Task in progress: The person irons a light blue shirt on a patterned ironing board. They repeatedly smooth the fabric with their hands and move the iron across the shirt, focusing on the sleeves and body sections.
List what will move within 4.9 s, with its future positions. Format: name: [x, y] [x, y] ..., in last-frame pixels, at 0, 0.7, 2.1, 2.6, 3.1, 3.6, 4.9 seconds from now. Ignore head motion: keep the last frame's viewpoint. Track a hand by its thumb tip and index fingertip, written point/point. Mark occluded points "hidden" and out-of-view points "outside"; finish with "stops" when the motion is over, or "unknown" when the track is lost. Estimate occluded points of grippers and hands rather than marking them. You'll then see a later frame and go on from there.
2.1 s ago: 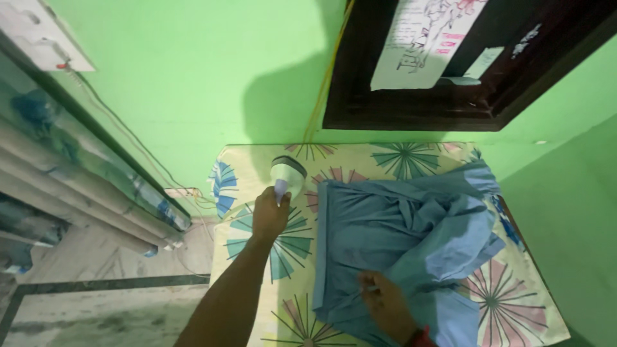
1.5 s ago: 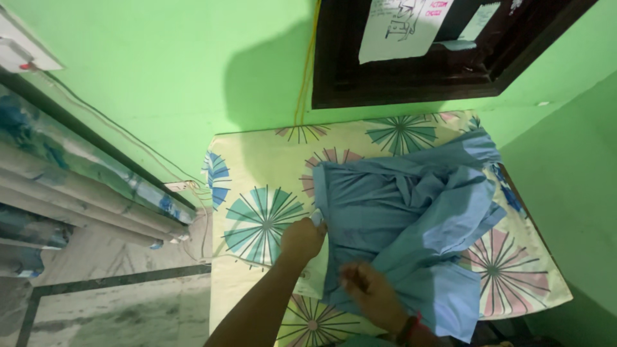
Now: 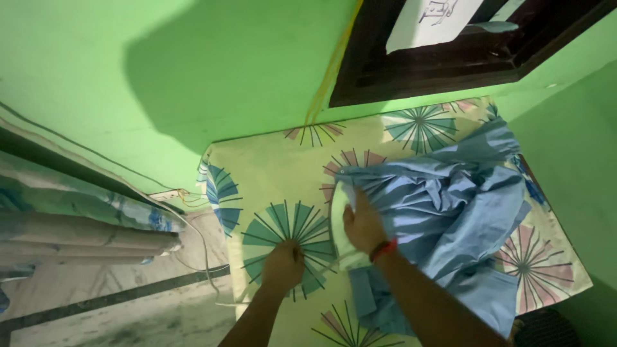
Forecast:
white and lavender electric iron: [348, 224] [364, 298] [361, 288] [352, 210] [366, 273] [347, 211] [356, 270]
left hand: [300, 251]/[298, 250] [300, 254]/[298, 252] [311, 289]/[312, 283] outside/[363, 323] outside/[359, 329] outside/[354, 325] [325, 202]/[319, 182]
right hand: [347, 204]/[356, 182] [366, 285]/[377, 259] [361, 272]/[372, 246] [351, 188]/[358, 170] [365, 256]/[372, 231] [346, 190]/[353, 170] [357, 254]/[367, 230]

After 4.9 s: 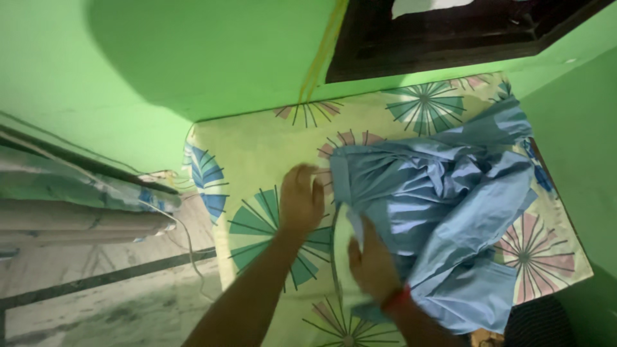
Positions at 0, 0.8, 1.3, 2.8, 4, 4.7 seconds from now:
white and lavender electric iron: [352, 255] [357, 248] [357, 212] [358, 263] [355, 253] [354, 273]
left hand: [320, 184]/[314, 162] [362, 338]/[353, 298] [363, 337]/[355, 305] [331, 187]/[340, 164] [327, 189]/[333, 163] [317, 196]/[311, 169]
right hand: [353, 239]/[365, 214] [357, 227]/[366, 202] [358, 187]/[368, 167] [360, 257]/[372, 230] [356, 235]/[369, 210] [353, 264]/[366, 237]

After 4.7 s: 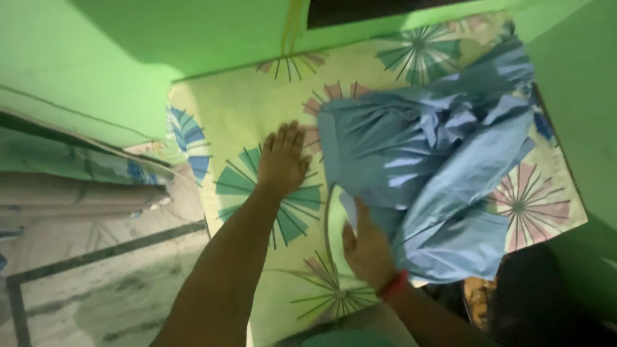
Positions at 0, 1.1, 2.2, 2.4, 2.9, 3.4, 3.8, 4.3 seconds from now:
white and lavender electric iron: [346, 233] [338, 159] [350, 242] [338, 165] [358, 233] [291, 114] [274, 126] [269, 129]
light blue shirt: [427, 166] [427, 166] [427, 166] [427, 166] [427, 166] [427, 166] [429, 175] [433, 187]
left hand: [308, 157]/[301, 130] [296, 155]/[293, 130] [300, 155]/[297, 131] [300, 156]/[296, 131] [341, 176]/[326, 197] [296, 131]/[284, 136] [276, 141]/[264, 135] [352, 226]/[327, 222]
right hand: [345, 224]/[358, 197] [338, 134]/[352, 111] [347, 227]/[360, 198] [336, 141]/[349, 116] [355, 224]/[365, 197] [331, 182]/[335, 154] [457, 193]/[439, 171] [486, 176]/[475, 163]

